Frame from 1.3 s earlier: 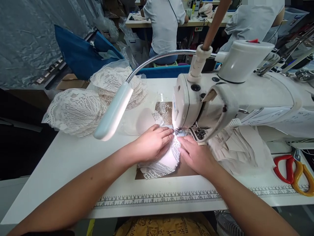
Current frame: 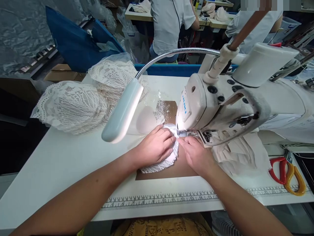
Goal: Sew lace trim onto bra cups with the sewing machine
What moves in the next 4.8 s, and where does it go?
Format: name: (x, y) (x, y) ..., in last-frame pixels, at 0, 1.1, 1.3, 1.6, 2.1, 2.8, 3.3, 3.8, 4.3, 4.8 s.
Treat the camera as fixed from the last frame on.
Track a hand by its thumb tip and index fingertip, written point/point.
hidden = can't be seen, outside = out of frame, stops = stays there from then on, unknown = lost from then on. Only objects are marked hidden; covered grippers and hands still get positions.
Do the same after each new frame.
pale pink bra cup with lace: (162, 154) (164, 145) (163, 141) (163, 137) (161, 132) (162, 130) (161, 131) (160, 127) (158, 123) (157, 124)
left hand: (174, 148)/(177, 141) (171, 144)/(180, 139) (173, 144)/(178, 137) (171, 142)/(176, 135) (171, 150)/(178, 143) (174, 149)/(179, 138) (177, 151)/(178, 135) (174, 148)/(179, 141) (172, 141)/(177, 138) (172, 143)/(172, 132)
right hand: (189, 148)/(177, 139) (187, 147)/(176, 141) (187, 147)/(176, 141) (186, 145)/(176, 138) (188, 150)/(176, 143) (187, 145)/(179, 139) (188, 153)/(177, 149) (188, 153)/(178, 149) (189, 146)/(178, 139) (188, 148)/(178, 140)

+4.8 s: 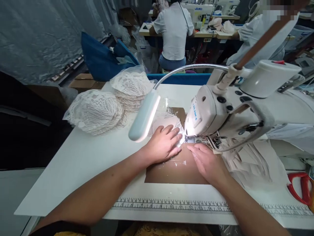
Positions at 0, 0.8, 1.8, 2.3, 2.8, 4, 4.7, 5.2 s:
pale pink bra cup with lace: (166, 128) (169, 131) (163, 142) (167, 146) (163, 154) (173, 185) (171, 184) (170, 184)
small dark thread snips: hidden hidden hidden hidden hidden (201, 166) (191, 167) (190, 166)
left hand: (181, 148)/(181, 137) (180, 154)/(178, 137) (183, 161)/(185, 151) (179, 146)/(180, 135) (164, 140)/(167, 137) (181, 164)/(179, 167) (180, 161)/(185, 162) (179, 162)/(185, 160)
right hand: (197, 154)/(186, 145) (195, 153)/(188, 148) (194, 158)/(187, 155) (192, 160)/(186, 159) (220, 182)/(213, 177) (192, 164)/(192, 171) (189, 168)/(187, 154) (190, 167)/(188, 154)

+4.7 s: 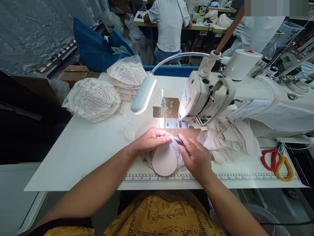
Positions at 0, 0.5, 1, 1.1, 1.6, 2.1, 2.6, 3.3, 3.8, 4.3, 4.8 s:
pale pink bra cup with lace: (165, 158) (165, 158) (167, 161) (167, 161) (166, 160) (165, 151) (165, 146) (168, 142) (172, 145) (167, 134) (166, 127)
small dark thread snips: (183, 145) (182, 144) (181, 143) (181, 143) (187, 144) (192, 144) (194, 129) hidden hidden hidden hidden
left hand: (173, 139)/(177, 141) (173, 140)/(178, 140) (173, 142)/(179, 142) (173, 142)/(180, 142) (172, 141)/(178, 140) (166, 133)/(164, 135) (175, 132)/(177, 125) (170, 126)/(175, 121) (176, 137)/(178, 134) (171, 132)/(179, 129) (174, 134)/(180, 132)
right hand: (181, 146)/(179, 135) (182, 145)/(180, 135) (181, 144)/(180, 134) (181, 144)/(180, 135) (183, 144)/(183, 133) (188, 143)/(183, 139) (191, 144)/(185, 142) (189, 141)/(182, 141) (188, 139)/(181, 138) (190, 137)/(180, 134) (190, 139)/(180, 137)

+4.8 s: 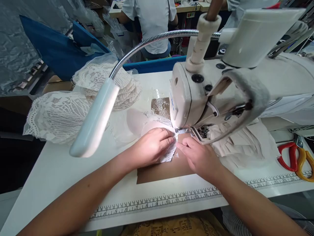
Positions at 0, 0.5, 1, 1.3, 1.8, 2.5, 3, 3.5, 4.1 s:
pale pink bra cup with lace: (160, 138) (159, 134) (157, 129) (157, 130) (158, 129) (156, 126) (155, 124) (153, 119) hidden
left hand: (170, 146)/(177, 141) (171, 154)/(177, 143) (172, 149)/(176, 140) (172, 149)/(178, 141) (174, 149)/(176, 142) (172, 154)/(177, 144) (171, 148)/(176, 143) (169, 140)/(173, 135) unknown
right hand: (190, 148)/(178, 146) (190, 146)/(178, 141) (187, 147)/(176, 140) (185, 149)/(175, 144) (187, 147)/(177, 142) (188, 146)/(178, 140) (188, 145)/(177, 139) (189, 143)/(178, 137) (191, 145)/(180, 138)

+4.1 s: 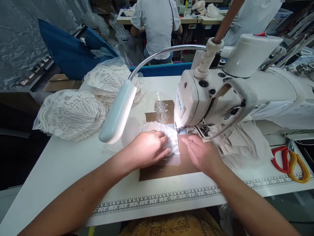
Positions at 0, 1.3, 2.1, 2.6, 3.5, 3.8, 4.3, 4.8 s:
pale pink bra cup with lace: hidden (158, 137) (155, 130) (155, 128) (164, 175) (163, 173) (162, 178) (163, 180)
small dark thread snips: hidden hidden hidden hidden (195, 141) (192, 149) (180, 151) (179, 153)
right hand: (192, 145)/(181, 138) (186, 155)/(180, 152) (188, 147)/(178, 137) (188, 143)/(181, 136) (201, 145)/(200, 148) (190, 151)/(184, 147) (179, 156)/(176, 150) (176, 156)/(173, 153)

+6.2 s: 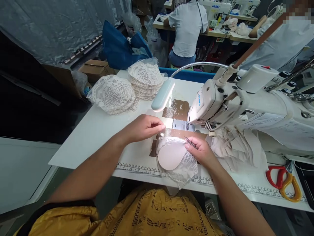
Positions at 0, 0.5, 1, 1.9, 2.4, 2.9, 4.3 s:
pale pink bra cup with lace: (176, 159) (171, 164) (170, 162) (190, 172) stops
pale pink bra cup with lace: (147, 114) (147, 114) (147, 114) (153, 139) (155, 144) (158, 148) (156, 149)
small dark thread snips: (191, 142) (190, 152) (194, 145) (184, 137) (177, 141) (173, 134) (176, 131)
left hand: (164, 128)/(159, 134) (169, 147)/(167, 146) (170, 145)/(161, 149) (163, 124)/(164, 126) (155, 136)/(155, 127) (159, 128)/(159, 131) (170, 136)/(170, 138)
right hand: (185, 144)/(182, 145) (184, 155)/(184, 156) (187, 146)/(186, 141) (177, 139)/(177, 137) (171, 142)/(172, 145) (169, 136)/(169, 135) (175, 132)/(172, 129)

